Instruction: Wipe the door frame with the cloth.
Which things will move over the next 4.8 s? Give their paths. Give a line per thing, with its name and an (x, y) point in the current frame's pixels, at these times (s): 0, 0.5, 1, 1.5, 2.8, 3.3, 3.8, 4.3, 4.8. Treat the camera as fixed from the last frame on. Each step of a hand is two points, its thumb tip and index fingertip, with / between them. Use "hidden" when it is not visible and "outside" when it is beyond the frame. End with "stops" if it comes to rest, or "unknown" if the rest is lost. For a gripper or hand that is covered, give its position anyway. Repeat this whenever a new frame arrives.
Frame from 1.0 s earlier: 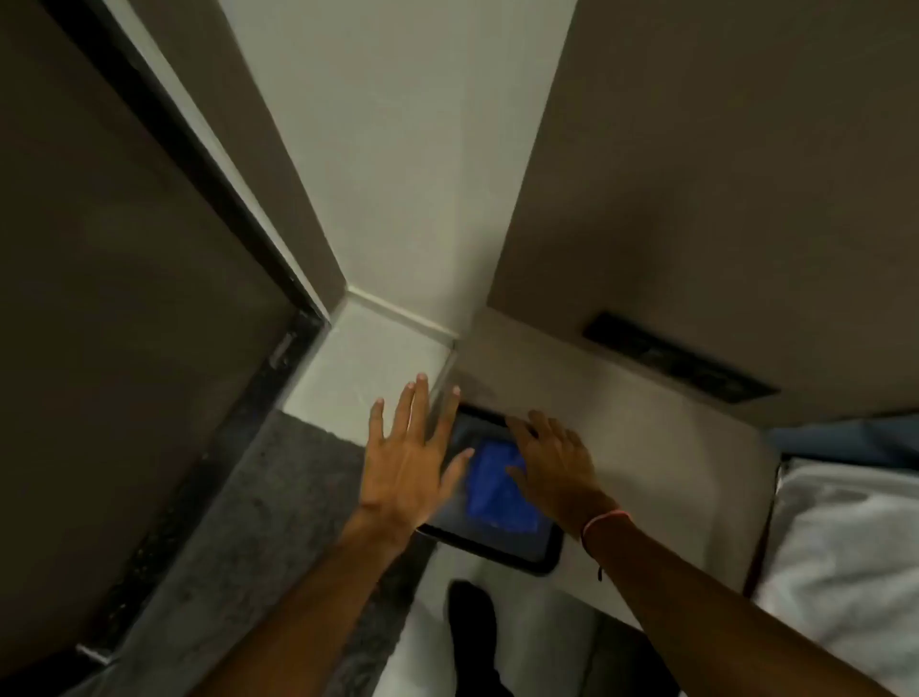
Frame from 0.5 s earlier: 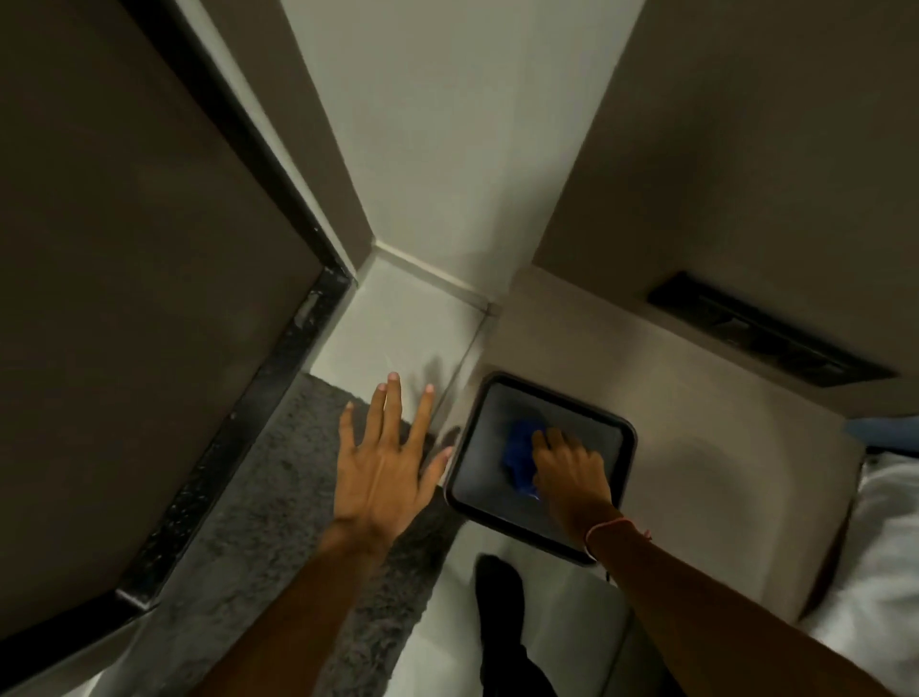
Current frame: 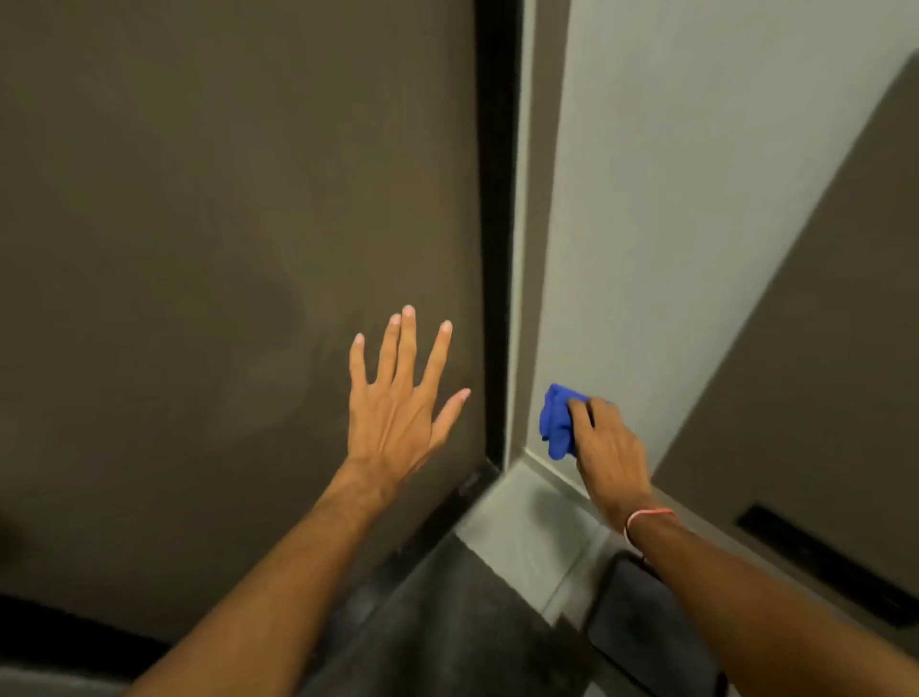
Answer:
blue cloth: (563, 420) outside hidden hidden hidden hidden hidden hidden hidden
right hand: (590, 444)/(573, 406) outside unknown

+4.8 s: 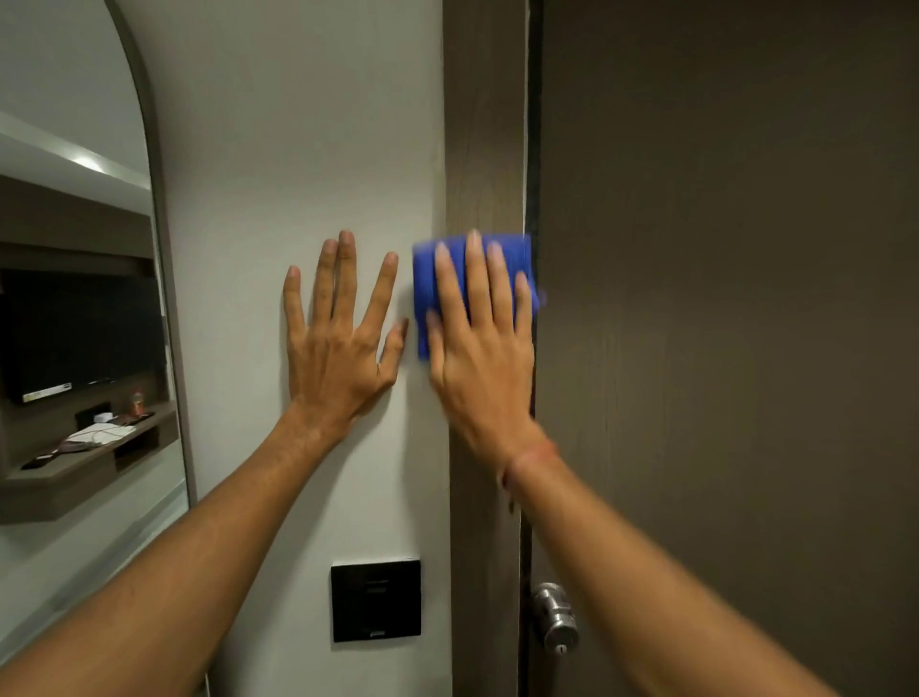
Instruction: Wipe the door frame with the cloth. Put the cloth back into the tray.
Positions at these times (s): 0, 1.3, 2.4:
blue cloth: (472, 289) (498, 500) outside
left hand: (399, 317)/(377, 252) (475, 475)/(463, 454) outside
right hand: (433, 315)/(448, 256) (524, 480)/(556, 448) unknown

